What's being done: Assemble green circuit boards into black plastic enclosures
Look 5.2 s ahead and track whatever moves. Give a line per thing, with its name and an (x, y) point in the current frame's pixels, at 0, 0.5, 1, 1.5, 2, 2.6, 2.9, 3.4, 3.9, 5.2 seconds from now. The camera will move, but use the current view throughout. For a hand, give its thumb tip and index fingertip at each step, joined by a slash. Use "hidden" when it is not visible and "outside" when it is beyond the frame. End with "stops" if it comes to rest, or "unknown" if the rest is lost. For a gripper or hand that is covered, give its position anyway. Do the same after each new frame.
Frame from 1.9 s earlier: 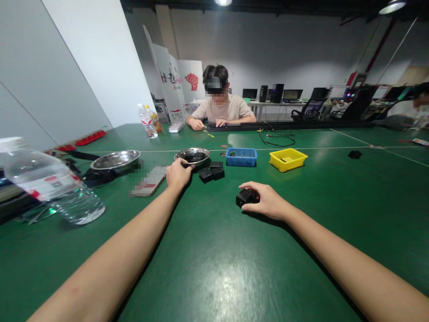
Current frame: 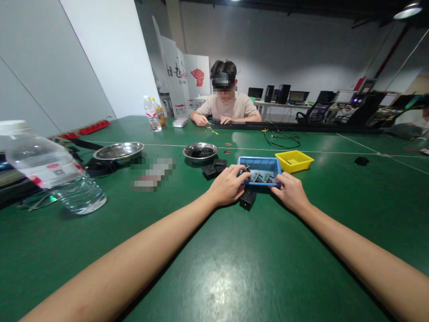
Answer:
blue plastic tray: (259, 172) (261, 174) (259, 175) (258, 175) (250, 162) stops
yellow plastic tray: (294, 161) (294, 161) (294, 161) (294, 161) (294, 161) (292, 162) (286, 158) (256, 165) (255, 164) (295, 154)
green circuit board: hidden (246, 172) (246, 176) (241, 169) (239, 183) (242, 205) stops
flat black plastic lid: hidden hidden hidden hidden hidden hidden hidden (252, 172) (251, 171) (247, 184)
left hand: (244, 186)/(250, 176) (246, 187)/(249, 174) (244, 183)/(249, 171) (240, 173)/(239, 168) (238, 187)/(238, 189) (243, 184)/(241, 194) (246, 188)/(245, 190) (247, 183)/(250, 177) (249, 188)/(246, 189) (243, 182)/(249, 183)
right hand: (272, 186)/(274, 188) (274, 189)/(277, 192) (272, 188)/(276, 193) (269, 187)/(273, 189) (259, 169)/(260, 165) (289, 171)/(291, 170) (290, 176)/(292, 177) (271, 184)/(270, 189) (269, 184)/(270, 191) (292, 170)/(293, 170)

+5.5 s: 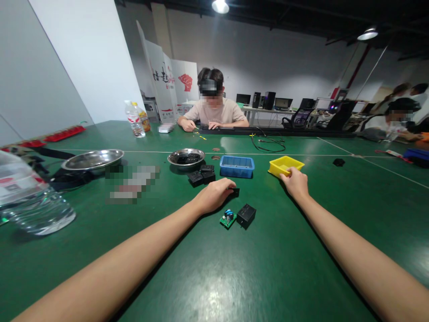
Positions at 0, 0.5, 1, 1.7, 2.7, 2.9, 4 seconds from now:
black plastic enclosure: (246, 216) (246, 216) (246, 216) (246, 216) (246, 216) (246, 216) (231, 204)
green circuit board: (228, 218) (228, 218) (228, 218) (227, 217) (217, 204) (217, 204) (217, 199)
flat black plastic lid: (235, 192) (235, 201) (236, 203) (237, 197) (247, 201) (248, 200) hidden
left hand: (232, 191)/(235, 190) (235, 197)/(233, 199) (231, 192)/(232, 201) (236, 237)/(236, 214) (222, 214)/(224, 203) (222, 213)/(224, 202) (215, 205)/(223, 196)
right hand: (281, 174)/(283, 173) (265, 183)/(262, 179) (244, 199)/(241, 198) (240, 195)/(238, 200) (249, 199)/(245, 198) (250, 199)/(246, 197) (239, 210)/(236, 199)

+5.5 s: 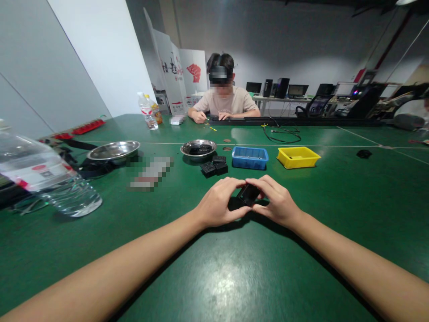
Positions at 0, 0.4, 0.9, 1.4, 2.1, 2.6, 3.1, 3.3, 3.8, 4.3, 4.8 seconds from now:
left hand: (249, 208)/(249, 185) (239, 205)/(247, 191) (239, 201)/(245, 190) stops
right hand: (249, 202)/(245, 183) (249, 203)/(248, 192) (250, 203)/(249, 192) (252, 200)/(250, 190) (253, 199)/(250, 187) (255, 201)/(251, 188) (254, 201)/(251, 189) (254, 201)/(251, 189) (254, 199)/(251, 187) (251, 202)/(246, 184) (252, 201)/(247, 189)

